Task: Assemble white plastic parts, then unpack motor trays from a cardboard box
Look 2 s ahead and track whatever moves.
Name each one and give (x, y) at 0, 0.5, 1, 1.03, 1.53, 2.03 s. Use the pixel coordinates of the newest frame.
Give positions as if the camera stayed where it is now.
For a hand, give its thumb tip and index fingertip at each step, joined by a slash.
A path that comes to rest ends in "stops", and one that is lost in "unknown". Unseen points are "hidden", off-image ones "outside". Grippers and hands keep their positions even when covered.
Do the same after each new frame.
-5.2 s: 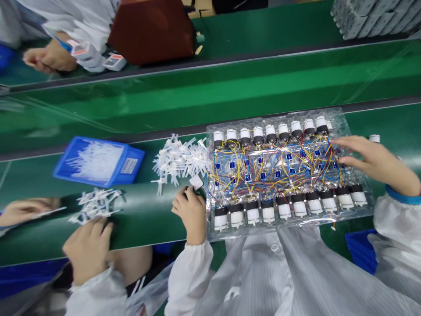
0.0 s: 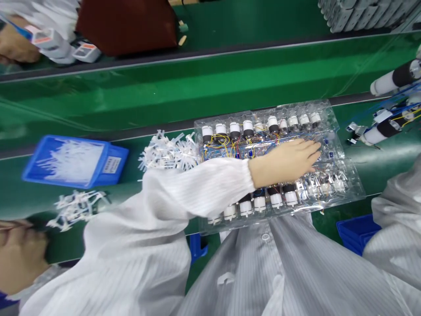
bunch of black-and-white wired motors: hidden hidden (379, 117) (377, 119) (369, 131) hidden
left hand: (317, 172)/(319, 157) (309, 192)/(306, 167) (287, 174)/(298, 176) (288, 176)/(298, 177) (286, 177)/(300, 178) (287, 188)/(301, 165)

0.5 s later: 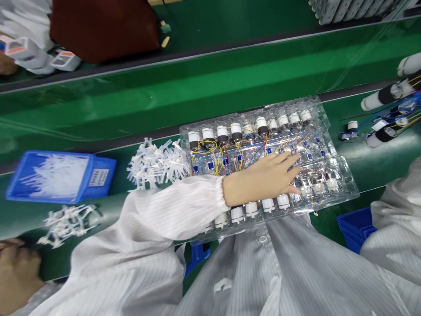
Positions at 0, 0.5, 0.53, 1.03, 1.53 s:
bunch of black-and-white wired motors: hidden (370, 112) (368, 114) (361, 126) hidden
left hand: (300, 194)/(297, 168) (278, 177)/(289, 177) (278, 178)/(289, 178) (276, 181)/(291, 180) (278, 191)/(290, 167)

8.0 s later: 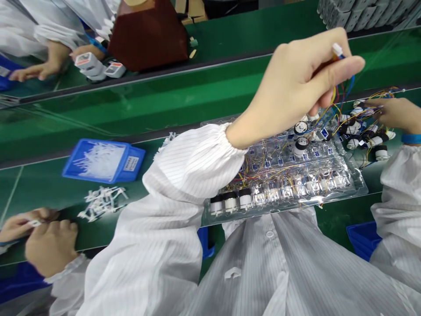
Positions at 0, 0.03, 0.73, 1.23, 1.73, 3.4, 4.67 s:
small bunch of wired motors: (304, 136) (306, 135) (353, 138) (361, 135) (357, 133) hidden hidden
left hand: (356, 59)/(344, 83) (359, 56)/(346, 83) (389, 93)/(387, 82) (240, 165)/(227, 146) (228, 167)/(231, 151) (221, 150)/(215, 151) unknown
right hand: (375, 111)/(368, 104) (380, 108)/(372, 102) (406, 94)/(362, 85) (392, 92)/(370, 109) (360, 103)/(358, 105) (237, 164)/(223, 123) unknown

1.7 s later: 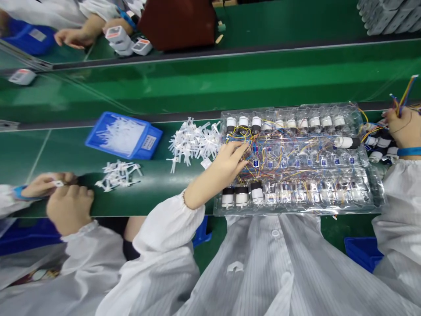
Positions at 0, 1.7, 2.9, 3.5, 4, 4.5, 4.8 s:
bunch of black-and-white wired motors: (242, 196) (242, 196) hidden (238, 176) (241, 172) (236, 166) (235, 166)
left hand: (244, 161)/(249, 145) (243, 143)/(235, 143) unknown
right hand: (390, 115)/(387, 116) (258, 161)/(249, 116) unknown

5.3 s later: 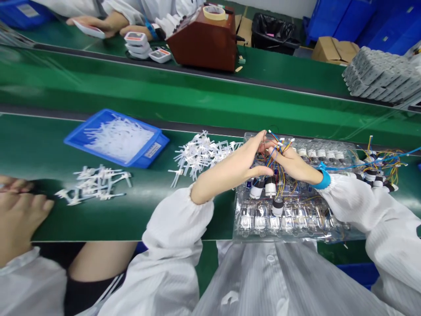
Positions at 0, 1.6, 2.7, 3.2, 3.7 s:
bunch of black-and-white wired motors: (269, 190) (270, 179) (264, 170) (266, 171) (269, 172)
right hand: (267, 150)/(256, 154) (269, 147)/(270, 158) (263, 120)/(272, 136) (265, 116)/(271, 135) (269, 125)/(276, 141)

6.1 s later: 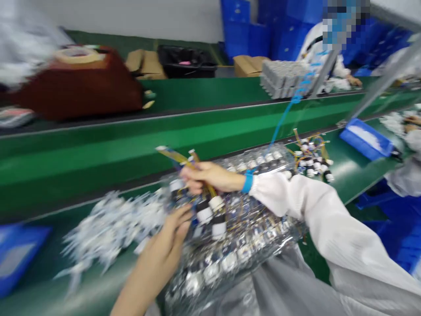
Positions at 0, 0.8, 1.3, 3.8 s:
bunch of black-and-white wired motors: (212, 213) (207, 217) (211, 212) (336, 144)
left hand: (186, 226)/(194, 209) (184, 216)/(185, 211) (181, 217)/(179, 217) (185, 218)/(186, 209)
right hand: (173, 173)/(185, 179) (182, 171)/(191, 181) (181, 174)/(189, 181) (357, 108)/(355, 119)

